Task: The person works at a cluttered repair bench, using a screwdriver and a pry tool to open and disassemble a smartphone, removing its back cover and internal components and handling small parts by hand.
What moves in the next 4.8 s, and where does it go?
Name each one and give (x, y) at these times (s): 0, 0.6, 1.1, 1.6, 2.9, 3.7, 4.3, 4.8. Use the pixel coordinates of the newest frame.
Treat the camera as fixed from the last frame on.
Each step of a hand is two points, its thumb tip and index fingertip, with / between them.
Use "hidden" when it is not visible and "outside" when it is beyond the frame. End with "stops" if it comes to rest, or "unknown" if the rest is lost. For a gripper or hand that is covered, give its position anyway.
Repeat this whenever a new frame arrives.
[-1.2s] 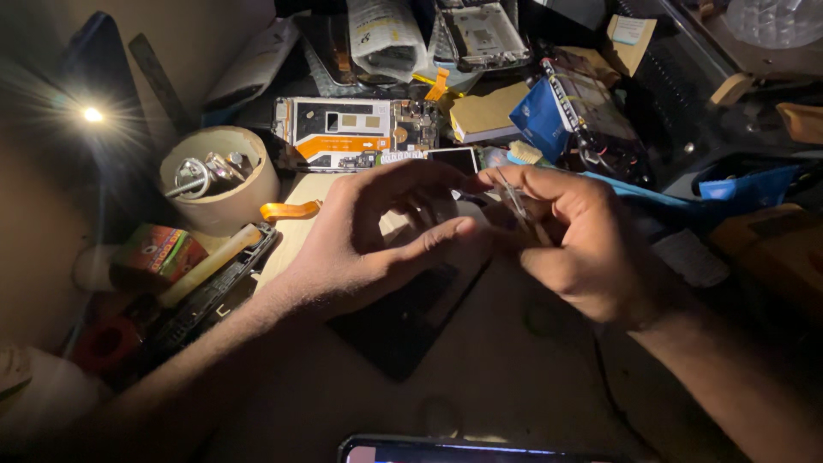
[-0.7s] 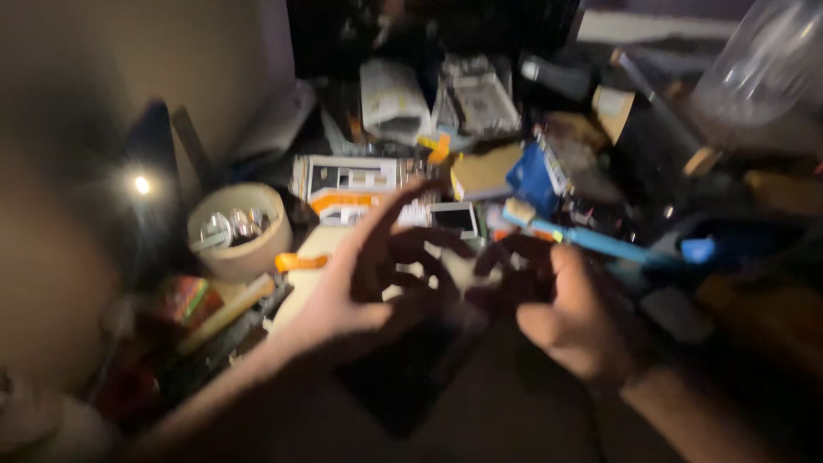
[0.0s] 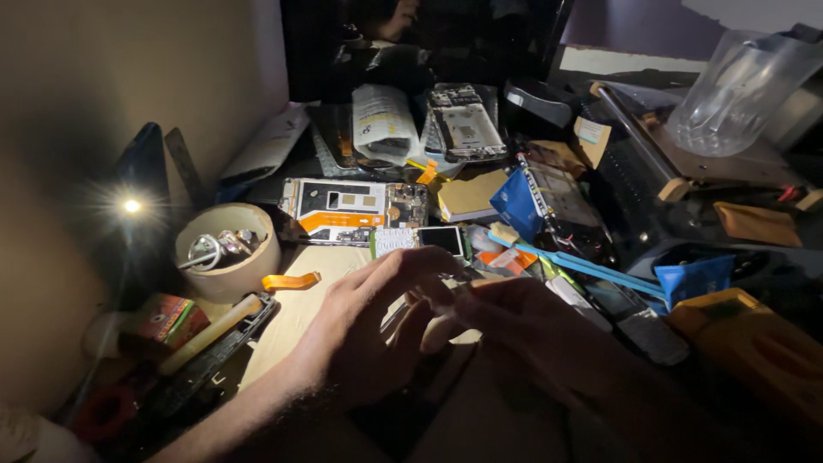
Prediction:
metal tweezers: hidden (485, 289) (490, 291) (482, 275) (489, 295) (537, 303) (496, 296) (479, 291)
thin translucent plastic pry card: (450, 324) (454, 309) (451, 319) (447, 312) (431, 299) (438, 283) (442, 291) (453, 296)
left hand: (429, 311)/(446, 263) (438, 315)/(444, 291) (437, 306)/(442, 302) (426, 310)/(443, 280) (423, 286)/(433, 270) (421, 280)/(428, 261) (419, 288)/(425, 244) (424, 301)/(434, 261)
right hand: (458, 301)/(432, 340) (500, 329)/(502, 324) (480, 320)/(523, 324) (480, 290)/(468, 299) (460, 320)/(454, 291) (499, 291)/(484, 272) (458, 327)/(466, 261) (453, 329)/(470, 265)

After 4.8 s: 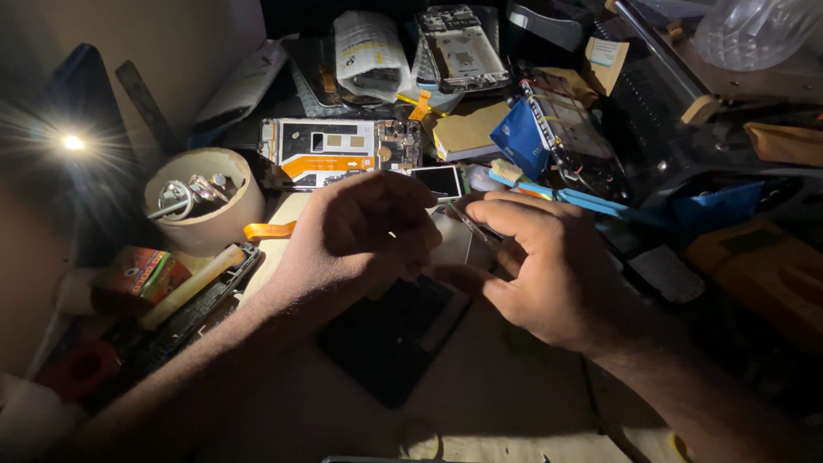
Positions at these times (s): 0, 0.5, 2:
metal tweezers: (481, 233) (487, 245) (510, 221)
left hand: (421, 245)/(431, 202) (431, 243)/(441, 208) (414, 226)/(418, 207)
right hand: (453, 274)/(470, 205) (478, 261)/(469, 214) (484, 237)/(473, 231)

